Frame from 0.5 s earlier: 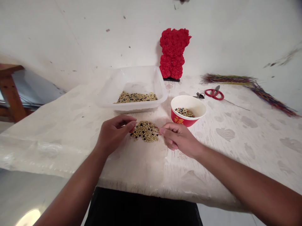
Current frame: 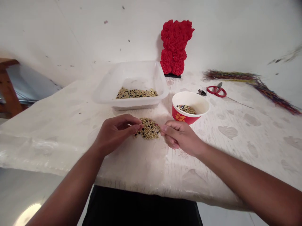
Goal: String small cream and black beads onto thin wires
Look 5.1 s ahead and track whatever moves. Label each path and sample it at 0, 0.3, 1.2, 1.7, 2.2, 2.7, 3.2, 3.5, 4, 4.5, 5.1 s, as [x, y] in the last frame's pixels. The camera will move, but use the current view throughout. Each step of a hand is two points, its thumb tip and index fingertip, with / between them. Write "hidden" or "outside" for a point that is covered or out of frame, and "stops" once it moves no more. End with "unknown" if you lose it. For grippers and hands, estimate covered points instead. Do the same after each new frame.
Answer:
thin beading wire: [153, 126] [152, 126] [151, 128] [151, 128] [151, 129] [151, 129] [151, 129] [153, 125] [156, 120] [156, 123] [157, 123]
left hand: [141, 127]/[140, 123] [142, 127]/[140, 123] [143, 131]/[141, 126] [143, 132]/[141, 127] [143, 132]/[141, 127] [142, 132]/[141, 127] [143, 132]/[143, 127] [140, 127]/[141, 121] [131, 119]/[131, 123] [135, 124]/[138, 121] [137, 124]/[137, 123]
right hand: [161, 127]/[165, 136] [161, 128]/[162, 134] [158, 130]/[160, 136] [157, 129]/[159, 135] [158, 129]/[160, 134] [157, 130]/[160, 136] [156, 131]/[159, 137] [159, 128]/[162, 133] [165, 123]/[165, 128] stops

